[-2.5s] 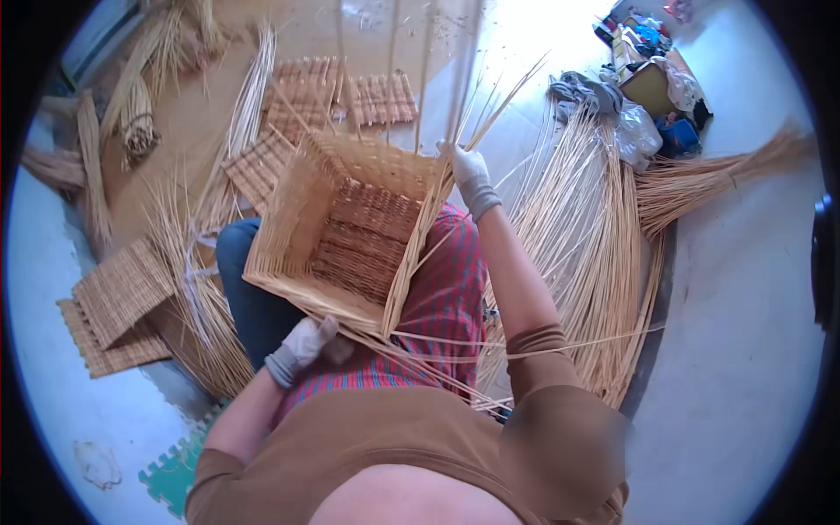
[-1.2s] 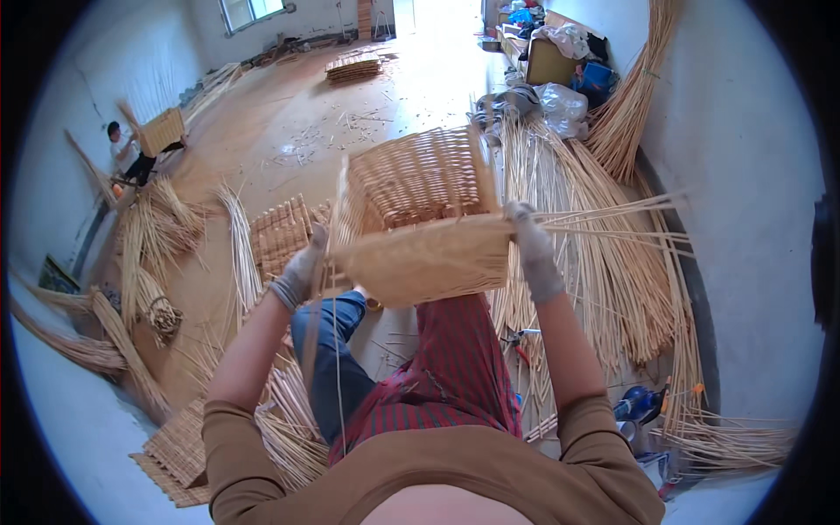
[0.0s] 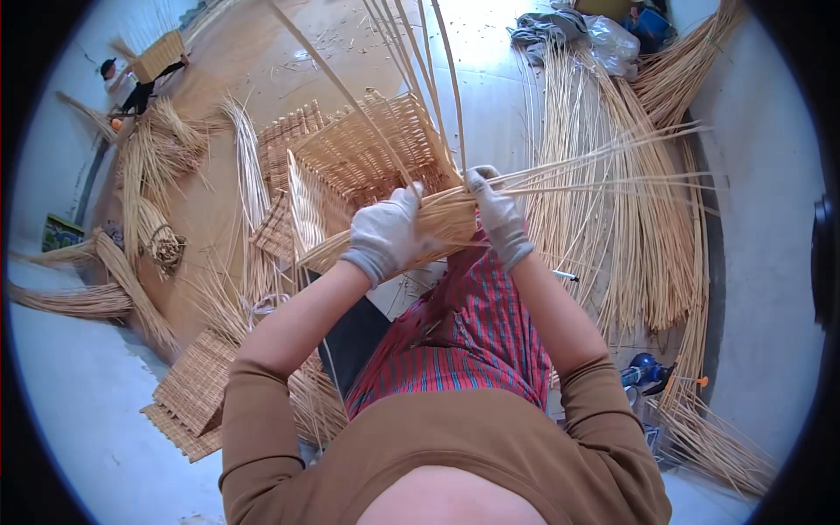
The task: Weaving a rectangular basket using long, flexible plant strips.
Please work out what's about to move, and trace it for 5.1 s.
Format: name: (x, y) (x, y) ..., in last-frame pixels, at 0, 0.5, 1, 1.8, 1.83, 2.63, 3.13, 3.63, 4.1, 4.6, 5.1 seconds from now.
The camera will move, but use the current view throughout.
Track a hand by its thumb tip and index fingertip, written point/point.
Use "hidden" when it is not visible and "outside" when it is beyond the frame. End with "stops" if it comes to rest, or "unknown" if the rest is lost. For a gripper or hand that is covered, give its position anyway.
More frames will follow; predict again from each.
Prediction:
rectangular woven wicker basket: (375, 184) (373, 185) (376, 188) (369, 181) (371, 179) (366, 184) (362, 187) (361, 187) (352, 197) (364, 187) (356, 189)
left hand: (434, 234)/(411, 193) (409, 162)/(414, 143) (439, 199)/(447, 187) (455, 223)/(453, 197) (455, 222)/(453, 197) (462, 206)/(447, 196) (459, 206)/(446, 195) (452, 202)/(450, 184) (451, 209)/(444, 182) (438, 243)/(465, 178) (440, 225)/(444, 200)
right hand: (467, 172)/(464, 178) (464, 172)/(458, 173) (461, 177)/(450, 180) (509, 188)/(480, 224) (509, 189)/(483, 220) (508, 223)/(499, 208) (464, 171)/(470, 171) (436, 153)/(394, 125) (478, 179)/(477, 166) (442, 126)/(380, 144) (533, 126)/(535, 130)

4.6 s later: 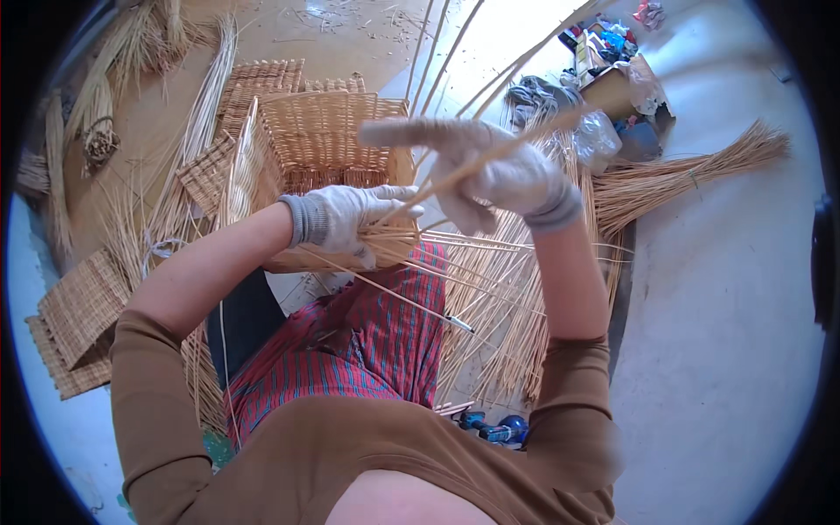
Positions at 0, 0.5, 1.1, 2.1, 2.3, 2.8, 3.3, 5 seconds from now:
left hand: (369, 263)/(421, 212) (380, 248)/(392, 225) (374, 258)/(408, 226) (370, 253)/(400, 236) (384, 256)/(405, 244) (376, 254)/(402, 242) (376, 247)/(400, 236) (384, 252)/(397, 205)
right hand: (465, 175)/(387, 156) (510, 195)/(511, 200) (490, 225)/(496, 220) (442, 140)/(444, 114) (441, 128)/(443, 121) (432, 145)/(435, 142) (440, 208)/(439, 200) (432, 92)/(418, 51)

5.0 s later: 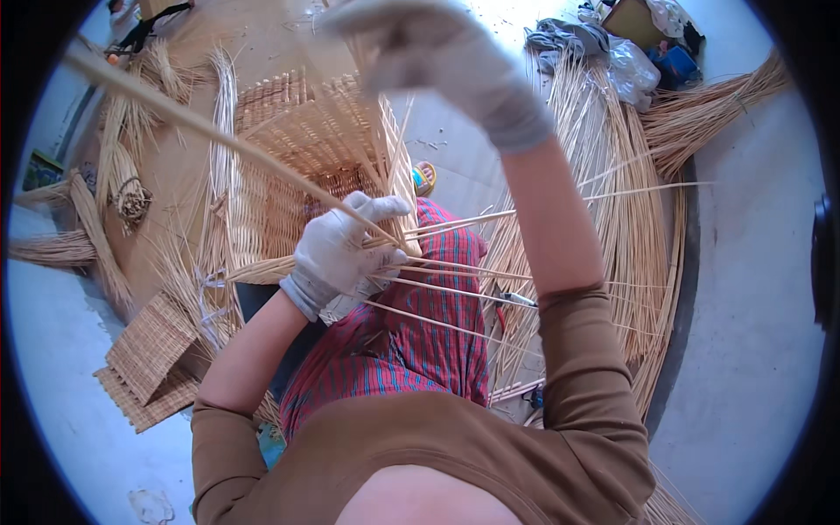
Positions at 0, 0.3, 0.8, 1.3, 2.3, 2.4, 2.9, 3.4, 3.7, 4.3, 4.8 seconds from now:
rectangular woven wicker basket: (322, 184) (321, 184) (322, 189) (314, 198) (322, 215) (324, 218) (323, 219) (323, 221) (321, 221) (325, 218) (320, 223)
left hand: (398, 257)/(401, 206) (407, 260)/(403, 213) (402, 260)/(392, 247) (384, 214)/(386, 212) (386, 233)/(392, 200) (391, 233)/(399, 207) (389, 229)/(395, 202) (383, 234)/(387, 203) (378, 238)/(383, 209) (376, 223)/(382, 188) (375, 238)/(381, 198)
right hand: (374, 83)/(342, 46) (386, 187)/(383, 160) (380, 237)/(416, 226) (376, 236)/(397, 233) (390, 137)/(410, 127) (397, 141)/(414, 138) (429, 287)/(431, 294) (408, 226)/(403, 208) (371, 164)/(356, 152) (385, 141)/(393, 126) (378, 218)/(376, 178)

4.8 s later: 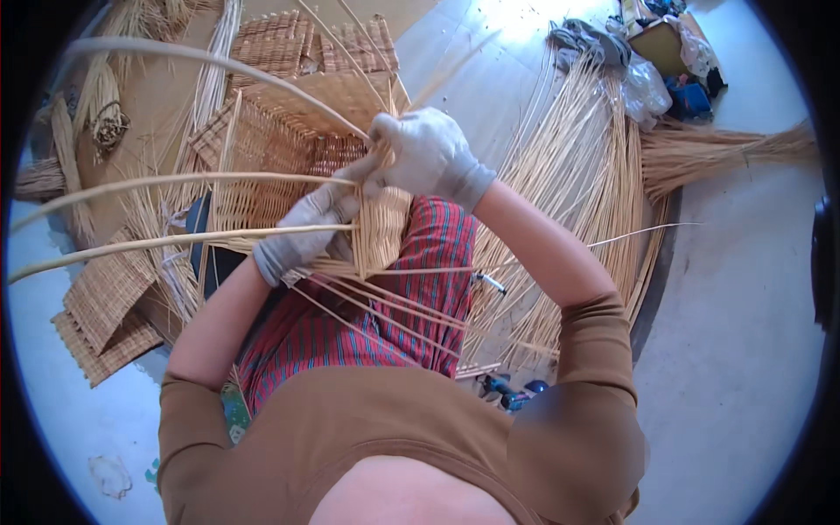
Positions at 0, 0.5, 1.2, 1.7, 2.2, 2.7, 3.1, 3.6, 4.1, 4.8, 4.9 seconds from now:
rectangular woven wicker basket: (308, 177) (317, 179) (307, 191) (300, 189) (298, 191) (298, 195) (301, 190) (292, 192) (297, 197) (307, 191) (310, 192)
left hand: (367, 202)/(380, 160) (392, 177)/(375, 161) (373, 208)/(365, 199) (361, 216)/(374, 181) (360, 181)/(373, 175) (359, 180)/(372, 172) (364, 160)/(376, 166) (358, 177)/(358, 144) (355, 159)/(373, 150) (391, 190)/(382, 169) (381, 192)/(376, 173)
right hand: (372, 179)/(378, 137) (329, 272)/(369, 238) (304, 290)/(305, 264) (274, 244)/(281, 231) (363, 210)/(352, 165) (401, 103)/(417, 108) (410, 154)/(421, 125) (312, 130)/(290, 60) (394, 107)/(408, 115) (335, 258)/(369, 245) (331, 270)/(366, 249)

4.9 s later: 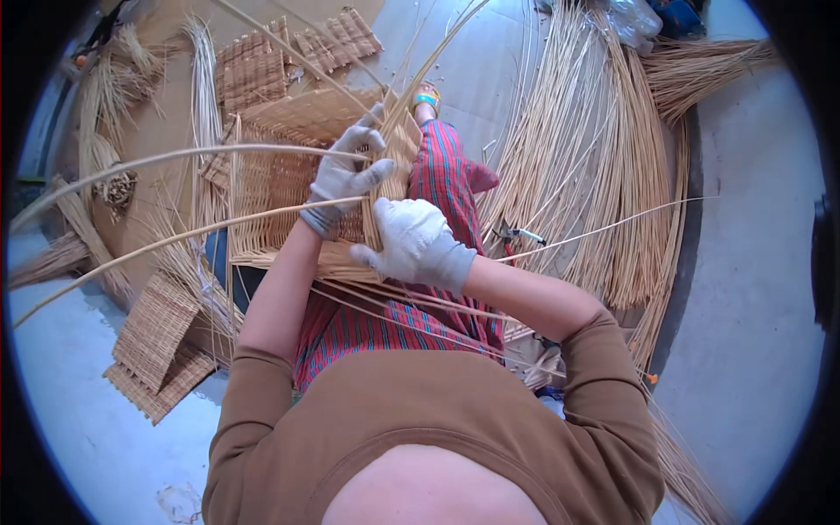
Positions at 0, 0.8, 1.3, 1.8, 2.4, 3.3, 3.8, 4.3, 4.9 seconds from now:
left hand: (391, 165)/(382, 148) (374, 176)/(392, 164) (368, 136)/(396, 135) (405, 130)/(394, 120) (390, 129)/(399, 142) (400, 122)/(398, 119) (417, 130)/(412, 113) (407, 131)/(416, 109) (399, 126)/(412, 102)
right hand: (359, 251)/(390, 224) (328, 224)/(312, 208) (372, 160)/(394, 116) (427, 53)/(431, 42) (415, 77)/(426, 65) (395, 64)/(417, 54) (382, 202)/(415, 184) (374, 179)/(392, 158) (332, 168)/(340, 162)

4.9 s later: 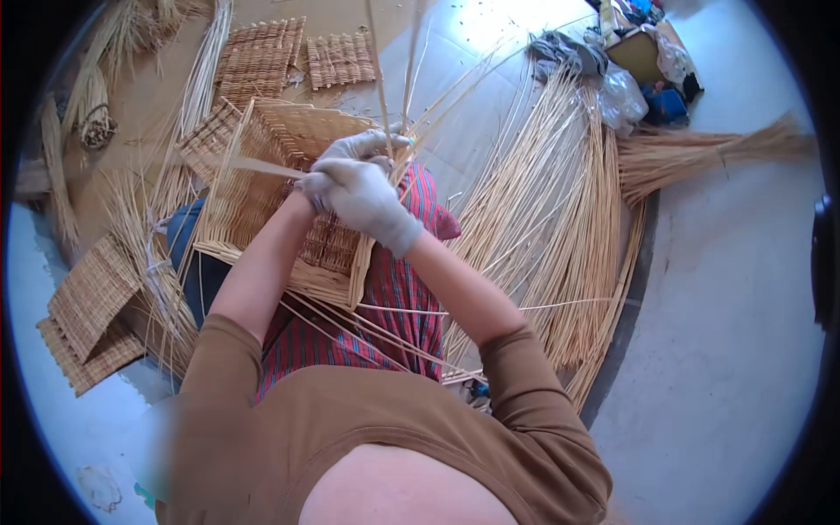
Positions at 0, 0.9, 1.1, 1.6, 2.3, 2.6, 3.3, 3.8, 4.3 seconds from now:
rectangular woven wicker basket: (297, 199) (307, 198) (304, 199) (421, 117) (448, 106) (350, 112) (327, 133) (296, 135) (310, 132)
left hand: (388, 157)/(406, 139) (364, 187)/(378, 170) (331, 315)/(340, 334) (307, 120)/(317, 121) (248, 148)/(255, 149) (214, 245)/(218, 238) (294, 173)/(277, 170) (334, 215)/(345, 170) (327, 215)/(346, 186)
right hand: (317, 182)/(324, 177) (404, 113)/(401, 119) (401, 115)/(401, 131) (545, 102)/(535, 109) (542, 136)/(525, 134) (473, 150)/(450, 153) (432, 168)/(408, 182) (392, 171)/(386, 179) (377, 181)/(374, 185)

